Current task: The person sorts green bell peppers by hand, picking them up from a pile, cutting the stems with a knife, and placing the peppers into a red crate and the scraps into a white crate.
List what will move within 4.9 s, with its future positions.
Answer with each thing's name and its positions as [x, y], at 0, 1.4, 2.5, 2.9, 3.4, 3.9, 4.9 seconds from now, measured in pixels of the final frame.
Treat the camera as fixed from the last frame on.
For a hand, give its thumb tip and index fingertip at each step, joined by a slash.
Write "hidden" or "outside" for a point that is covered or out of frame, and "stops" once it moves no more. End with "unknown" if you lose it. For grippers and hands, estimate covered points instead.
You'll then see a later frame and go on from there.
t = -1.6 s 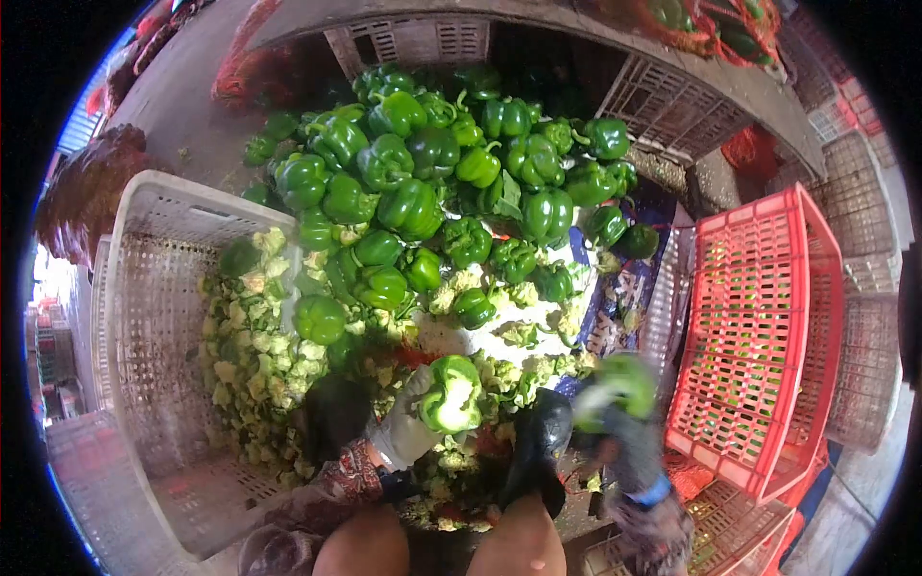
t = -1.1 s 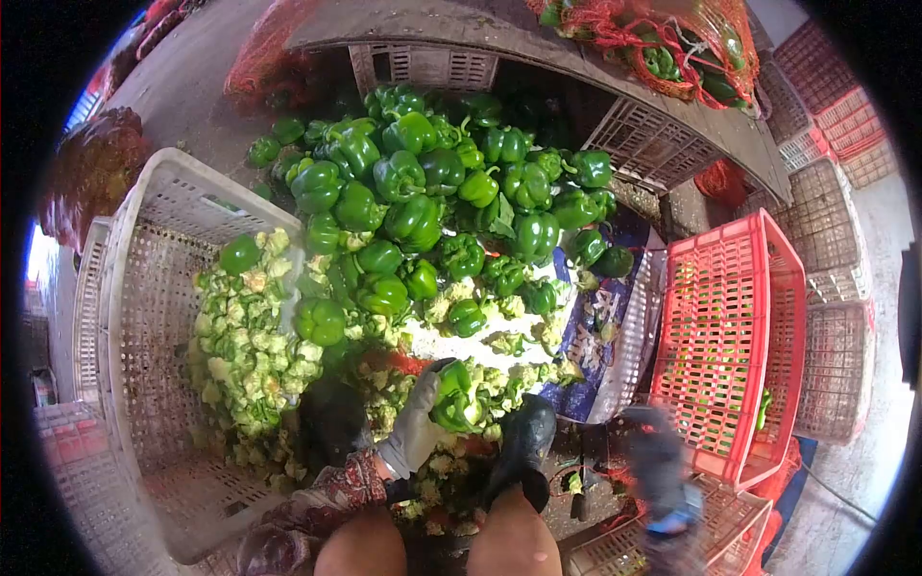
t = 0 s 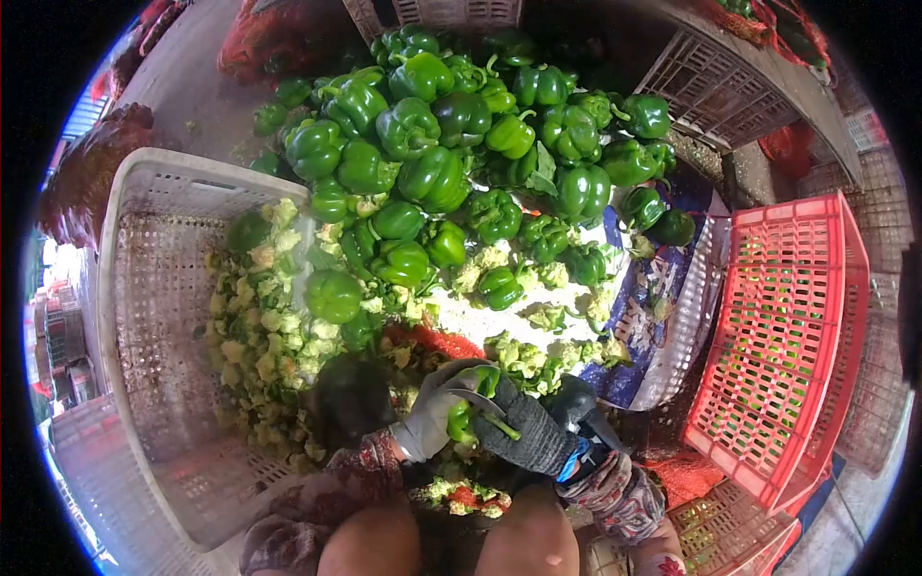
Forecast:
small curved knife: [483, 402] hidden [488, 327] [487, 320] [493, 358] [548, 372] hidden
round green bell pepper: [333, 295] [373, 321] [467, 338] [470, 334] [483, 375] [493, 390] [641, 406]
left hand: [480, 384]/[492, 368] [357, 318]/[369, 287] [458, 350]/[450, 321] [462, 348]/[454, 321] [466, 395]/[473, 355] [463, 364]/[483, 357] [432, 332]/[417, 302]
right hand: [480, 423]/[470, 380] [484, 371]/[493, 328] [466, 346]/[468, 325] [458, 344]/[480, 318] [489, 381]/[491, 351] [510, 397]/[532, 357] [624, 372]/[626, 361]

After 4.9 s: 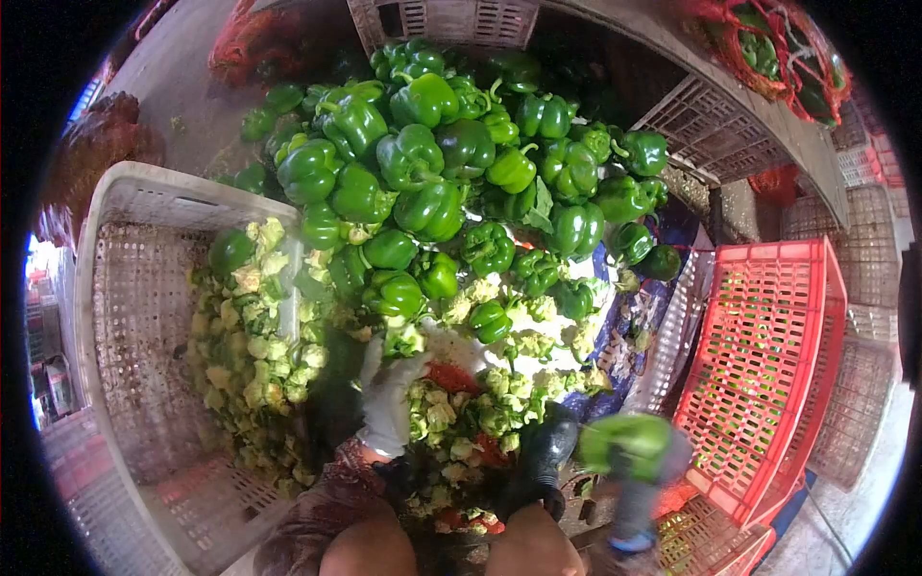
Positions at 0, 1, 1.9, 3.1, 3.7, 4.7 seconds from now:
small curved knife: hidden [468, 354] [474, 362] [513, 406] hidden [474, 352]
small green bell pepper: [490, 321] [448, 363] [453, 371] [459, 401] [724, 471] hidden
small green bell pepper: [349, 356] [349, 356] [349, 356] [349, 356] [349, 356] [444, 351]
left hand: [428, 371]/[411, 338] [450, 388]/[441, 346] [449, 382]/[454, 347] [429, 378]/[437, 360] [431, 412]/[429, 373] [449, 365]/[437, 335]
right hand: [615, 417]/[616, 403] [463, 373]/[463, 341] [453, 386]/[466, 347] [478, 419]/[490, 392] [685, 454]/[689, 439] [456, 366]/[455, 333]

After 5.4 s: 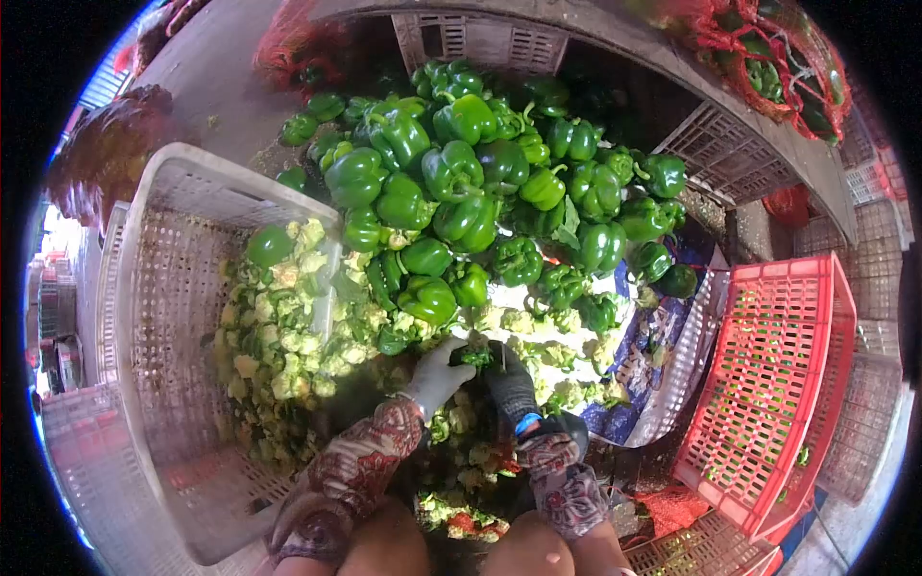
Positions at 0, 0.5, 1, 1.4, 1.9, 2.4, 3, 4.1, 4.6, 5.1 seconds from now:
small curved knife: [504, 359] [513, 379] [507, 400] [539, 384] [528, 387] hidden hidden [508, 386] [493, 387] [482, 398]
small green bell pepper: [477, 356] [482, 382] [488, 395] [481, 403] [502, 401] [493, 399] [594, 419] hidden hidden hidden
ribbed green bell pepper: [428, 300] [428, 300] [428, 300] [428, 300] [428, 300] [428, 300] [428, 300] [488, 388] [475, 384] [468, 397]
left hand: [471, 371]/[466, 346] [480, 389]/[482, 366] [478, 399]/[485, 389] [451, 387]/[468, 374] [499, 419]/[497, 395] [439, 381]/[419, 359] [568, 445]/[571, 371] [490, 403]/[489, 367] [480, 396]/[476, 368] [469, 406]/[470, 381]
right hand: [478, 372]/[486, 345] [482, 397]/[495, 362] [479, 407]/[491, 381] [501, 403]/[515, 367] [513, 398]/[510, 370] [498, 413]/[505, 390] [601, 425]/[602, 402] [504, 405]/[509, 374] [482, 403]/[486, 369] [477, 413]/[485, 377]

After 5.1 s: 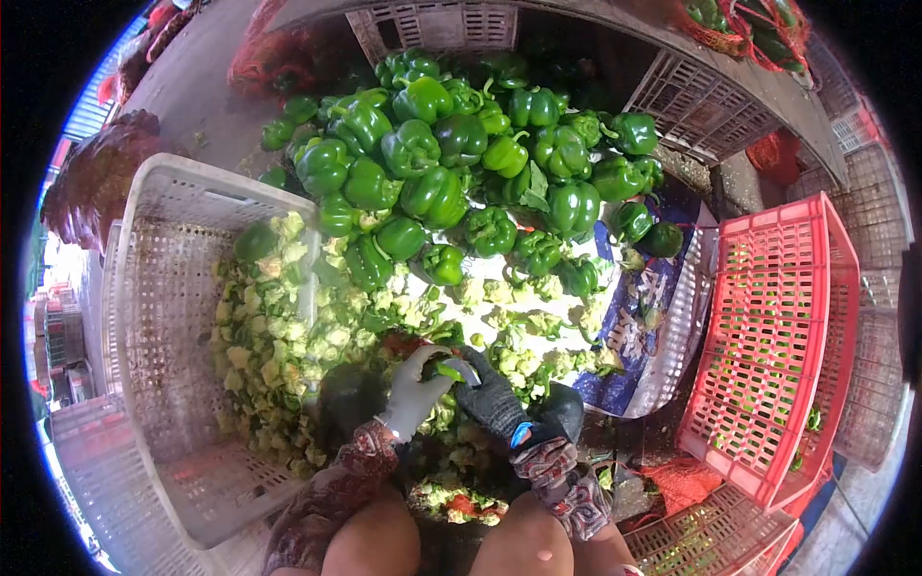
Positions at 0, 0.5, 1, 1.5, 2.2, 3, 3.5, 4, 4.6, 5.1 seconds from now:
red plastic crate: [771, 350] [771, 350] [771, 350] [771, 350] [771, 350] [774, 337] [752, 329] [742, 330] stops
small curved knife: [464, 370] [497, 379] [492, 372] [480, 371] [598, 378] [721, 379] [702, 387] [568, 395] [456, 294] [462, 291]
ribbed green bell pepper: [451, 372] [450, 382] [469, 375] [450, 384] [876, 371] hidden hidden hidden hidden hidden
small bright green bell pepper: [442, 264] [442, 264] [442, 264] [442, 264] [452, 252] [475, 299] [468, 322] [447, 315] [443, 299] [447, 299]
left hand: [449, 377]/[448, 353] [429, 378]/[438, 367] [472, 390]/[464, 359] [431, 365]/[443, 348] [468, 265]/[435, 235] [482, 317]/[469, 272] [474, 334]/[462, 306] [452, 322]/[442, 289] [443, 314]/[440, 275] [442, 318]/[444, 279]
right hand: [459, 386]/[466, 350] [471, 391]/[472, 368] [484, 395]/[489, 359] [474, 397]/[477, 371] [850, 396]/[863, 377] [720, 394]/[744, 373] [695, 393]/[726, 369] [535, 409]/[530, 396] [447, 317]/[451, 281] [447, 310]/[454, 278]

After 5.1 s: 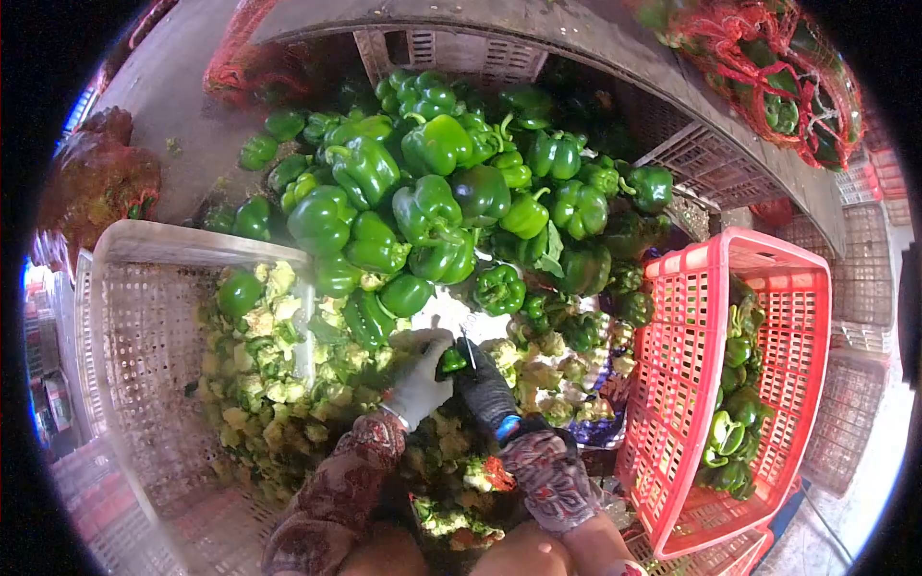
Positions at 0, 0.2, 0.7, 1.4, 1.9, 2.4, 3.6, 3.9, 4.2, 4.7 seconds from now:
small curved knife: [470, 353] [469, 350] [509, 364] [534, 384] [517, 411] hidden [478, 360] [480, 357] [490, 366] [535, 377]
small bright green bell pepper: [454, 360] [455, 356] [456, 390] [467, 409] [482, 455] hidden hidden hidden hidden hidden
large green bell pepper: [442, 255] [442, 255] [442, 255] [442, 255] [442, 255] [455, 253] [461, 360] [460, 360] [466, 378] [466, 395]
left hand: [449, 379]/[451, 339] [444, 368]/[453, 336] [438, 386]/[440, 376] [421, 391]/[417, 380] [466, 469]/[490, 398] [438, 258]/[448, 251] [460, 376]/[451, 348] [457, 374]/[450, 347] [461, 394]/[459, 358] [436, 413]/[441, 400]
right hand: [455, 373]/[461, 339] [455, 363]/[464, 339] [491, 397]/[485, 374] [493, 409]/[507, 378] [501, 452]/[499, 421] [749, 451]/[778, 426] [462, 376]/[472, 344] [459, 373]/[472, 342] [465, 389]/[481, 344] [496, 408]/[506, 373]

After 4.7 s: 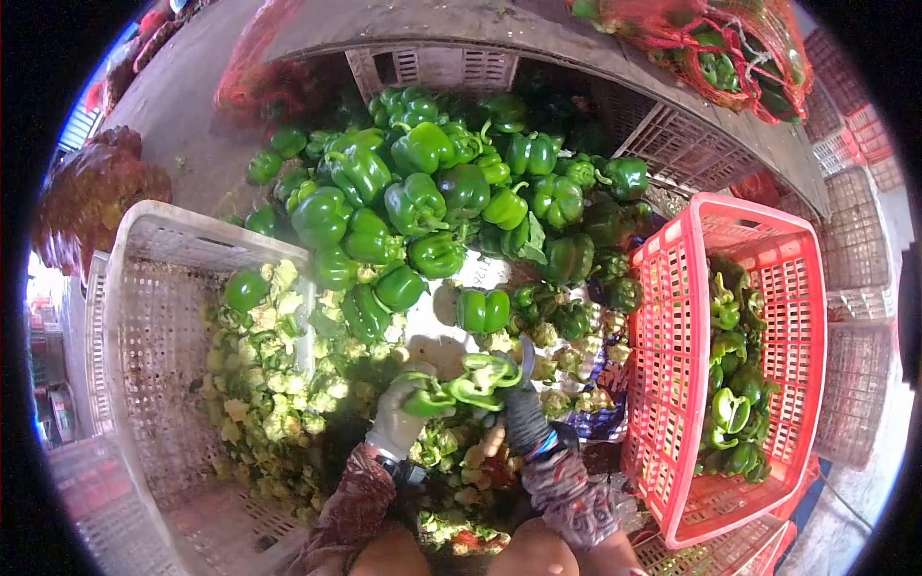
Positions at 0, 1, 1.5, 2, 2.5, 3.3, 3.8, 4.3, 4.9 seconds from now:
small curved knife: [527, 363] [485, 410] [565, 389] [499, 394] [494, 364] [487, 321] hidden hidden [500, 380]
large green bell pepper: [461, 386] [464, 427] [526, 406] [488, 442] [804, 412] hidden hidden hidden hidden
lobed green bell pepper: [483, 310] [483, 310] [483, 310] [483, 310] [483, 310] [461, 334] [462, 357] [458, 349] [477, 388]
left hand: [428, 396]/[434, 385] [475, 438]/[466, 402] [410, 409]/[395, 372] [448, 423]/[457, 393] [371, 381]/[375, 346] [403, 422]/[400, 365] [454, 375]/[455, 339] [459, 361]/[451, 329] [474, 413]/[469, 378]
right hand: [490, 395]/[499, 362] [488, 432]/[490, 390] [535, 411]/[535, 385] [490, 427]/[469, 423] [783, 410]/[791, 393] [463, 341]/[474, 308] [474, 372]/[476, 338] [461, 358]/[468, 332] [481, 403]/[488, 367]

